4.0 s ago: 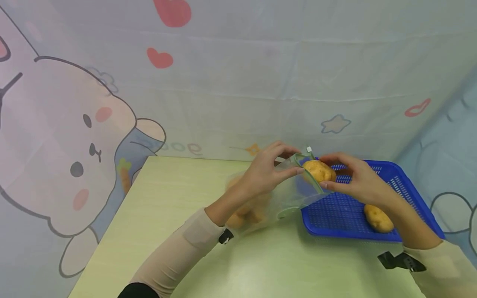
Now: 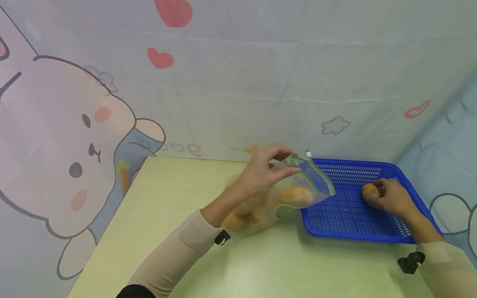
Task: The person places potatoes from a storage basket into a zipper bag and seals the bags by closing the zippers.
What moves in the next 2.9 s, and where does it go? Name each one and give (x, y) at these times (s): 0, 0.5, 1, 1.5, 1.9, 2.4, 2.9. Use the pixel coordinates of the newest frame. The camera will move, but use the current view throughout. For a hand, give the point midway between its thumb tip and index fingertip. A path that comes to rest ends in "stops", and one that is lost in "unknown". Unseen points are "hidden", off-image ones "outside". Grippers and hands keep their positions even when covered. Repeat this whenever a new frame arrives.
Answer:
yellow potato: (372, 193) (345, 175) (326, 173) (319, 176) (314, 176) (292, 178) (286, 173)
left hand: (293, 162) (293, 162) (292, 161) (292, 161) (291, 161) (289, 159) (280, 151)
right hand: (361, 188) (338, 171) (322, 168) (316, 169) (310, 170) (322, 168) (317, 184)

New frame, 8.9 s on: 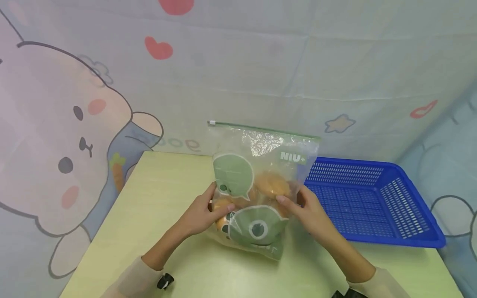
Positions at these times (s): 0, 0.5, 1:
clear zipper bag with green dinosaur print: (258, 192) (238, 205) (240, 206)
yellow potato: (273, 187) (248, 189) (250, 192)
left hand: (230, 192) (218, 194) (218, 195)
right hand: (275, 190) (258, 192) (258, 198)

